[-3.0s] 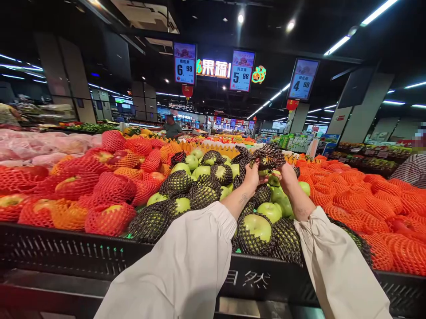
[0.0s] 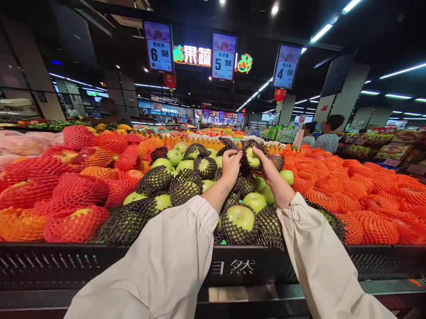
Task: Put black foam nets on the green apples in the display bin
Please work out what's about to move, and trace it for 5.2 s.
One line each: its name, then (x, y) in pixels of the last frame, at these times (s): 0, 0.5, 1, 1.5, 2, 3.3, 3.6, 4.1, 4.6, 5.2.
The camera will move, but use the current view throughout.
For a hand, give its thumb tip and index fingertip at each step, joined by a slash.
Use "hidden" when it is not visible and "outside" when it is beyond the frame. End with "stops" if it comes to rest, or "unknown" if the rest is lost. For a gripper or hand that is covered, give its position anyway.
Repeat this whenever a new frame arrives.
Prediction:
green apple: (253, 157) (250, 158) (250, 157) (252, 156) (248, 162) (261, 159) (256, 159) (241, 145) (217, 143) (216, 148)
black foam net: (254, 152) (252, 152) (246, 155) (248, 154) (248, 157) (263, 156) (257, 155) (241, 144) (218, 142) (218, 146)
right hand: (252, 147)/(248, 157) (247, 152)/(249, 156) (247, 152)/(248, 155) (249, 150)/(248, 152) (242, 159)/(245, 158) (261, 147)/(257, 150) (251, 152)/(252, 153) (274, 138)/(252, 147) (238, 165)/(237, 165) (246, 171)/(247, 163)

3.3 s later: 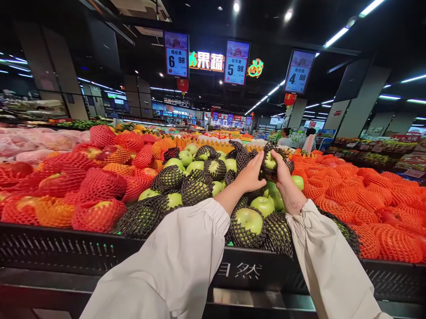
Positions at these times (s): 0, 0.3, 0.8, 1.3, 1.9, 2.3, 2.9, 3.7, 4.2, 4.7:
green apple: (270, 163) (266, 163) (251, 148) (227, 146) (226, 150) (229, 150) (232, 151) (224, 151) stops
black foam net: (273, 160) (266, 159) (251, 147) (229, 145) (228, 149) (232, 149) (235, 150) (227, 149) stops
black foam net: hidden hidden hidden (249, 166) (250, 167) (269, 150) (268, 159) (265, 165) (290, 158) (278, 169)
left hand: (264, 181)/(266, 152) (270, 181)/(258, 148) (261, 160)/(239, 142) (231, 157)/(222, 136) (228, 160)/(220, 141) (230, 159)/(219, 143) (235, 158)/(222, 141) (260, 174)/(259, 169) (258, 172)/(259, 164) (260, 173)/(260, 165)
right hand: (271, 152)/(267, 154) (261, 156)/(262, 157) (285, 143)/(261, 151) (247, 169)/(246, 168) (254, 174)/(256, 167) (277, 160)/(275, 154) (281, 162)/(286, 156) (272, 164)/(274, 165) (289, 161)/(289, 154) (265, 179)/(264, 177)

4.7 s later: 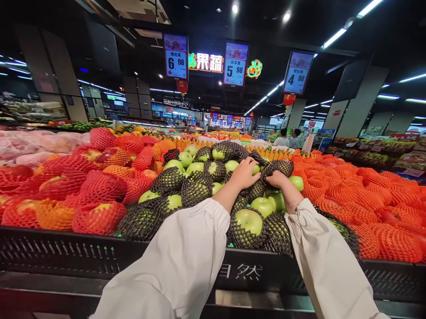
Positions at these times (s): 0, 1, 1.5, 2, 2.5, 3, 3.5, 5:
green apple: (254, 171) (255, 172) (260, 157) (254, 153) (247, 152) (253, 161) (256, 164) (262, 164)
black foam net: (278, 169) hidden hidden hidden (266, 166) (267, 166) (268, 166) (265, 164)
left hand: (259, 173)/(259, 166) (259, 174)/(259, 168) (260, 168)/(258, 150) (260, 162)/(249, 142) (250, 161)/(244, 144) (252, 170)/(261, 153) (262, 169)/(262, 162) (254, 160)/(250, 164)

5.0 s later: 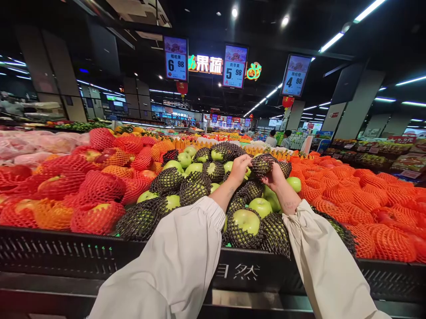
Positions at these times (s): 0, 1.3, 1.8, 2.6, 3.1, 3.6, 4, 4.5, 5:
green apple: (260, 165) (256, 163) (248, 160) (251, 160) (253, 162) (253, 162) (253, 162) (265, 160) (265, 160)
black foam net: (263, 165) (262, 164) (254, 160) (252, 160) (255, 162) (258, 164) (254, 163) (265, 160) (265, 159)
right hand: (265, 158)/(260, 163) (249, 172)/(252, 151) (254, 164)/(256, 160) (259, 159)/(264, 159) (267, 154)/(261, 156) (273, 148)/(267, 152) (246, 178)/(252, 153) (254, 161)/(259, 156) (260, 156)/(262, 155)

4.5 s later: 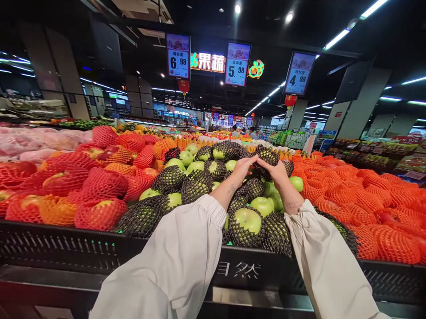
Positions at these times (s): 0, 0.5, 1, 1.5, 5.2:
green apple: (267, 159) (267, 159) (269, 159) (268, 162) (263, 199)
black foam net: (268, 159) (267, 158) (269, 158) (269, 161) (266, 201)
green apple: (261, 207) (261, 207) (261, 207) (261, 207) (242, 149)
left hand: (260, 154)/(257, 161) (262, 160)/(247, 156) (255, 159)/(250, 154) (258, 158)/(261, 154) (251, 145)/(240, 150)
right hand: (256, 160)/(261, 155) (262, 155)/(264, 154) (265, 153)/(268, 152) (260, 157)/(262, 153) (260, 204)/(256, 189)

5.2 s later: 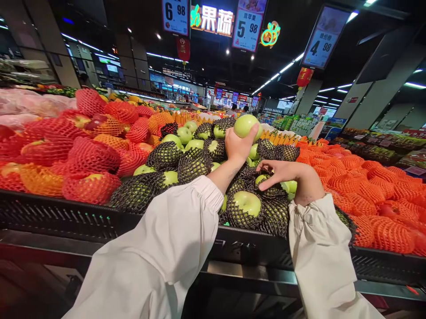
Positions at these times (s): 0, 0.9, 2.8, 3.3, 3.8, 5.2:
green apple: (247, 128) (238, 123) (260, 142) (263, 146) (261, 140) (266, 153)
black foam net: (248, 173) hidden (269, 142) (268, 146) (265, 140) (269, 149)
left hand: (258, 124)/(245, 130) (251, 123)/(232, 120) (263, 134)/(260, 137) (274, 161)/(264, 141) (273, 149)/(262, 136) (277, 150)/(260, 146)

